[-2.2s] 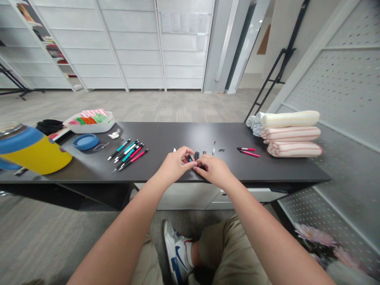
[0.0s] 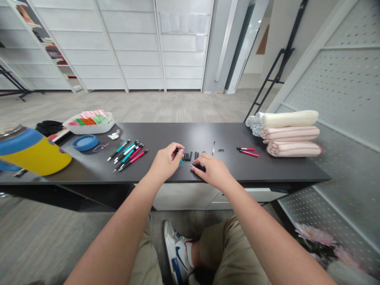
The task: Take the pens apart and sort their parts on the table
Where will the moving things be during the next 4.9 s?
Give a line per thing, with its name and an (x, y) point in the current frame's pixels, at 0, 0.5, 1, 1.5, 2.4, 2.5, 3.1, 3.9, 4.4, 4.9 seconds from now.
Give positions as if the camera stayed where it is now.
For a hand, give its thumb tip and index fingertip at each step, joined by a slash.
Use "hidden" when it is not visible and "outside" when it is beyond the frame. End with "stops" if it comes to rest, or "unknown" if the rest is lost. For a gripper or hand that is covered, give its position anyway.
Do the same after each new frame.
teal pen barrel: (179, 156) (184, 158) (188, 160) (189, 161) (190, 162) (190, 161) (191, 163) (181, 167) (184, 158) (186, 157)
silver pen tip: (192, 163) (196, 163) (222, 146) (217, 149) (214, 153) stops
left hand: (183, 152)/(183, 151) (183, 151)/(188, 149) (190, 160)/(193, 158) (192, 162)/(195, 159) (193, 161)/(195, 159) (193, 162)/(195, 160) (194, 163)/(196, 159) (188, 150)/(191, 152) (185, 143)/(186, 148) (192, 159)/(198, 157)
right hand: (193, 169)/(194, 166) (197, 163)/(197, 165) (221, 146)/(220, 141) (220, 146)/(219, 147) (215, 157)/(216, 152) (215, 157)/(216, 152) (216, 155)/(218, 156) (211, 156)/(218, 161) (187, 165)/(191, 175) (191, 162)/(189, 163)

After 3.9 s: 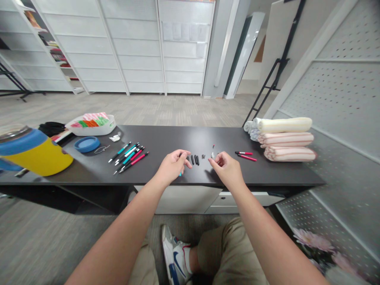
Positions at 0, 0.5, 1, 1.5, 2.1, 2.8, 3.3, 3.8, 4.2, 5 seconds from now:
teal pen barrel: (181, 169) (185, 160) (187, 160) (158, 146) (174, 155) (200, 162) (242, 163) (242, 159) (245, 161) (245, 161)
red pen: (138, 160) (138, 160) (138, 160) (138, 160) (138, 160) (138, 160) (145, 159) (153, 158) (158, 157) (189, 163)
left hand: (188, 153)/(191, 155) (185, 146)/(186, 151) (192, 161)/(198, 160) (157, 138)/(159, 142) (177, 149)/(173, 147) (190, 159)/(188, 155) (150, 153)/(149, 155) (134, 158)/(137, 159) (158, 158)/(156, 157) (186, 167)/(184, 166)
right hand: (210, 160)/(217, 164) (187, 167)/(191, 177) (191, 165)/(189, 165) (190, 166)/(189, 169) (188, 167)/(188, 169) (207, 165)/(206, 168) (249, 166)/(249, 168) (247, 160)/(248, 161) (204, 164)/(210, 175) (197, 156)/(203, 171)

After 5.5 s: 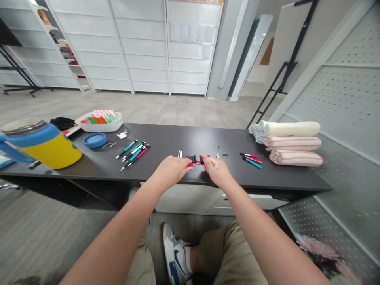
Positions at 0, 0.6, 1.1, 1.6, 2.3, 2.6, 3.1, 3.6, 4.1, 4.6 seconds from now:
red pen: (195, 164) (191, 161) (188, 160) (186, 162) (187, 161) (186, 162) (184, 162) (186, 160) (180, 157) (174, 154)
small red pen cap: hidden hidden hidden hidden hidden hidden hidden hidden (201, 159) (227, 145)
left hand: (192, 169)/(191, 165) (187, 165)/(184, 164) (185, 162)/(182, 161) (181, 163)/(178, 162) (181, 162)/(180, 163) (182, 165)/(180, 162) (181, 166)/(180, 161) (181, 163)/(180, 162) (177, 159)/(175, 159) (172, 157)/(171, 157)
right hand: (204, 157)/(208, 171) (207, 155)/(207, 167) (202, 158)/(200, 166) (198, 163)/(196, 163) (200, 162)/(199, 163) (200, 161)/(199, 164) (200, 161)/(199, 163) (199, 162)/(198, 162) (201, 160)/(201, 161) (229, 147)/(227, 145)

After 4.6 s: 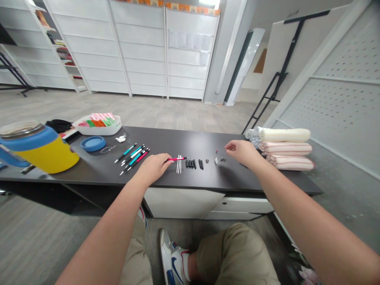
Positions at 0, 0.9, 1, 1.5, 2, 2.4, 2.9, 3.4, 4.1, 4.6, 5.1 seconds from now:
red pen: (176, 159) (178, 161) (178, 160) (187, 167) (185, 167) (188, 165) (196, 165) (191, 169) stops
left hand: (173, 161)/(171, 162) (176, 163)/(174, 163) (176, 163)/(175, 162) (183, 170)/(182, 167) (181, 168)/(180, 165) (175, 160)/(175, 158) (187, 160)/(189, 158) (188, 173)/(187, 168) stops
right hand: (228, 152)/(226, 150) (224, 151)/(220, 148) (224, 145)/(221, 142) (194, 169)/(193, 173) (194, 171)/(194, 178) (197, 169)/(198, 179) (199, 165)/(195, 170) (195, 167)/(198, 177) (193, 172)/(193, 170) stops

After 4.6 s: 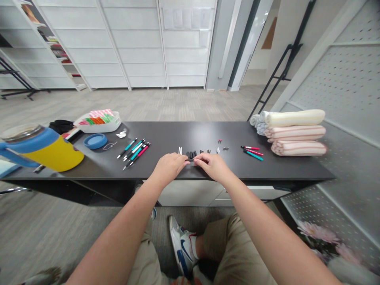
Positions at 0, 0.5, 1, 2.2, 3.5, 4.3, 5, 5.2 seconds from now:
red pen: (189, 162) (190, 160) (188, 159) (187, 160) (192, 167) stops
left hand: (188, 164)/(186, 160) (188, 164)/(187, 161) (188, 163)/(186, 160) (187, 163)/(186, 160) (188, 170)/(185, 171) stops
right hand: (196, 161)/(194, 163) (196, 161)/(195, 161) (210, 159)/(208, 158) (232, 149)/(233, 147) (194, 166)/(193, 171) (192, 174)/(191, 173) (193, 171)/(191, 174) (194, 170)/(192, 170)

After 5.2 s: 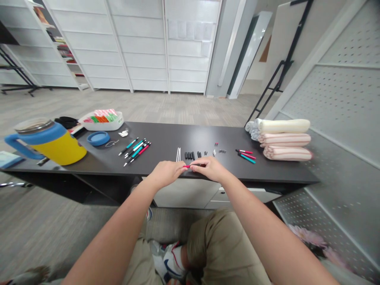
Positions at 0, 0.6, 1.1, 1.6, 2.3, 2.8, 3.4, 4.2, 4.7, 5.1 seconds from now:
red pen: (187, 167) (186, 166) (186, 167) (183, 161) (175, 161) (172, 149) (171, 149) (177, 162) (182, 161) (179, 159)
black pen grip: (198, 165) hidden hidden hidden hidden (190, 162) (185, 166) stops
left hand: (185, 169)/(182, 170) (187, 168)/(181, 171) (186, 169)/(181, 171) (183, 164)/(178, 167) (178, 161)/(176, 167) (173, 151)/(171, 158) (171, 151)/(170, 158) (182, 163)/(179, 156) (182, 162)/(179, 167) (180, 160)/(179, 164)
right hand: (191, 168)/(189, 168) (192, 168)/(191, 167) (195, 167)/(195, 165) (208, 153)/(201, 156) (197, 163)/(199, 162) (191, 164)/(186, 163) (185, 165)/(181, 166) (189, 159)/(188, 166) stops

